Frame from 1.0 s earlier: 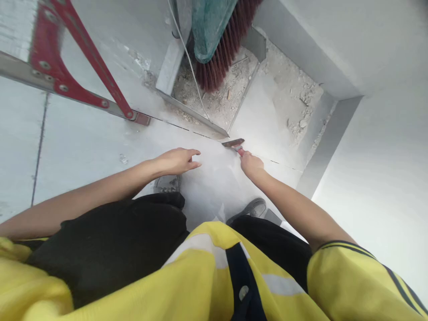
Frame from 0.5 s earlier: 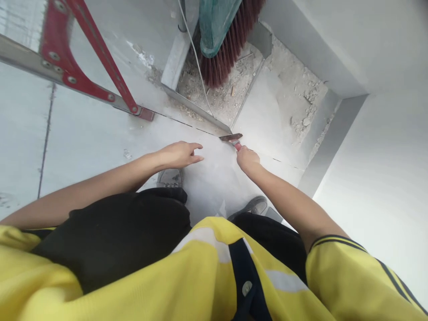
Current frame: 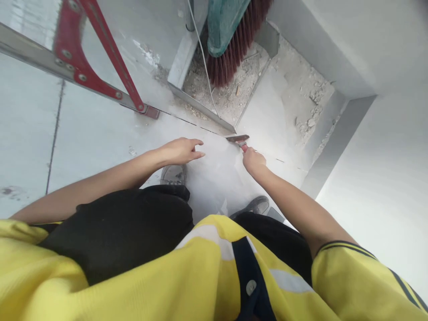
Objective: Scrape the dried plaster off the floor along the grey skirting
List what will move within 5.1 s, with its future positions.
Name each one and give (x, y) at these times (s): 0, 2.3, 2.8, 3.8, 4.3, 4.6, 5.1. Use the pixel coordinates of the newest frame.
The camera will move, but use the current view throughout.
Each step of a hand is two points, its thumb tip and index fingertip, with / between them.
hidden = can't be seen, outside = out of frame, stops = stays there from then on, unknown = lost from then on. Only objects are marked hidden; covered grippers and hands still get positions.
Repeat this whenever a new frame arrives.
red-handled scraper: (244, 148) (228, 156) (275, 175) (284, 161) (274, 158) (253, 141) (257, 153)
long-handled metal dustpan: (223, 86) (223, 86) (223, 86) (223, 86) (223, 86) (218, 84) (200, 78)
green broom with red bristles: (231, 29) (231, 29) (231, 29) (231, 29) (231, 29) outside outside
left hand: (205, 156)/(203, 145) (181, 100)/(182, 90) (214, 115)/(217, 108) (202, 92)/(200, 73) (215, 35)/(207, 27) outside/(199, 14) outside
right hand: (244, 152)/(247, 153) (227, 159)/(230, 150) (274, 156)/(274, 156) (276, 139)/(277, 138) (266, 140)/(269, 133) (252, 144)/(255, 136) (249, 126)/(250, 123)

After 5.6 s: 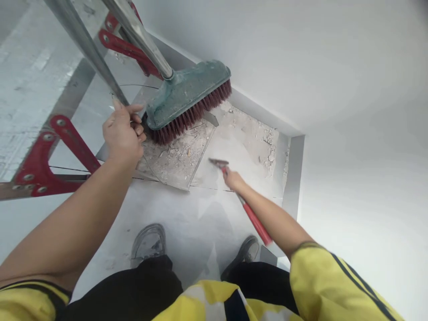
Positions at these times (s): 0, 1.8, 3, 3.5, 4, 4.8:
red-handled scraper: (240, 197) hidden (269, 199) (274, 195) (268, 196) (278, 172)
long-handled metal dustpan: (173, 152) (162, 146) stops
left hand: (117, 99)/(141, 109) (190, 177)/(176, 164) (171, 178)/(164, 170) (179, 179)/(171, 172) (183, 181)/(176, 175) (198, 183)/(186, 180)

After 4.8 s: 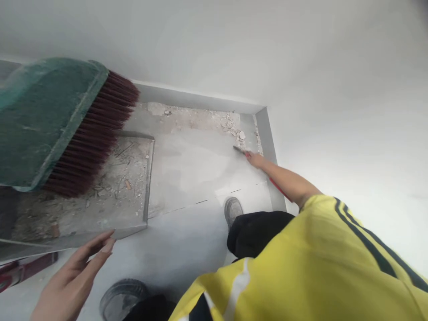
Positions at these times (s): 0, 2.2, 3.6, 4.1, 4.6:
red-handled scraper: (250, 158) hidden hidden (234, 137) hidden
long-handled metal dustpan: (84, 194) hidden hidden hidden (116, 176)
green broom with red bristles: (53, 123) hidden hidden hidden (80, 120)

